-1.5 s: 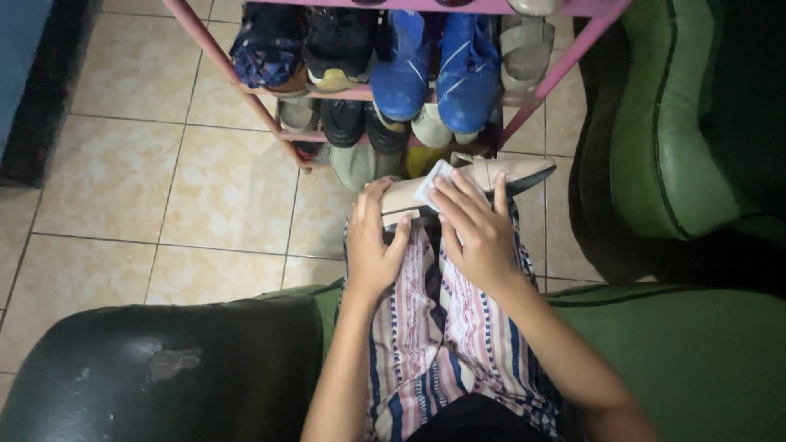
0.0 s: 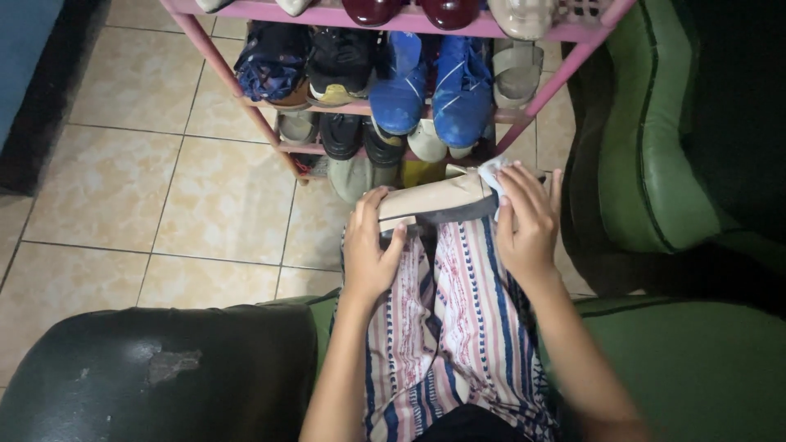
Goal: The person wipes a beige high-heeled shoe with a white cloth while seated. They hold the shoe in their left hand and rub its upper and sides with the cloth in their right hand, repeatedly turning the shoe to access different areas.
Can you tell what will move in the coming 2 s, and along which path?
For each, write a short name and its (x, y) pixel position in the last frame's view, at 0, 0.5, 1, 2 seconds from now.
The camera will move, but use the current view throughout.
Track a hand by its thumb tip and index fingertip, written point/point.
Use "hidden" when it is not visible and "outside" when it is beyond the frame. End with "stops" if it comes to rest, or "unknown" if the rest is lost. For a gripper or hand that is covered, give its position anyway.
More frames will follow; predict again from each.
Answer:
white cloth: (496, 173) (467, 184) (480, 184) (443, 192)
right hand: (503, 196)/(497, 175) (480, 208)/(463, 197) (493, 208)/(478, 197) (450, 219)/(437, 205)

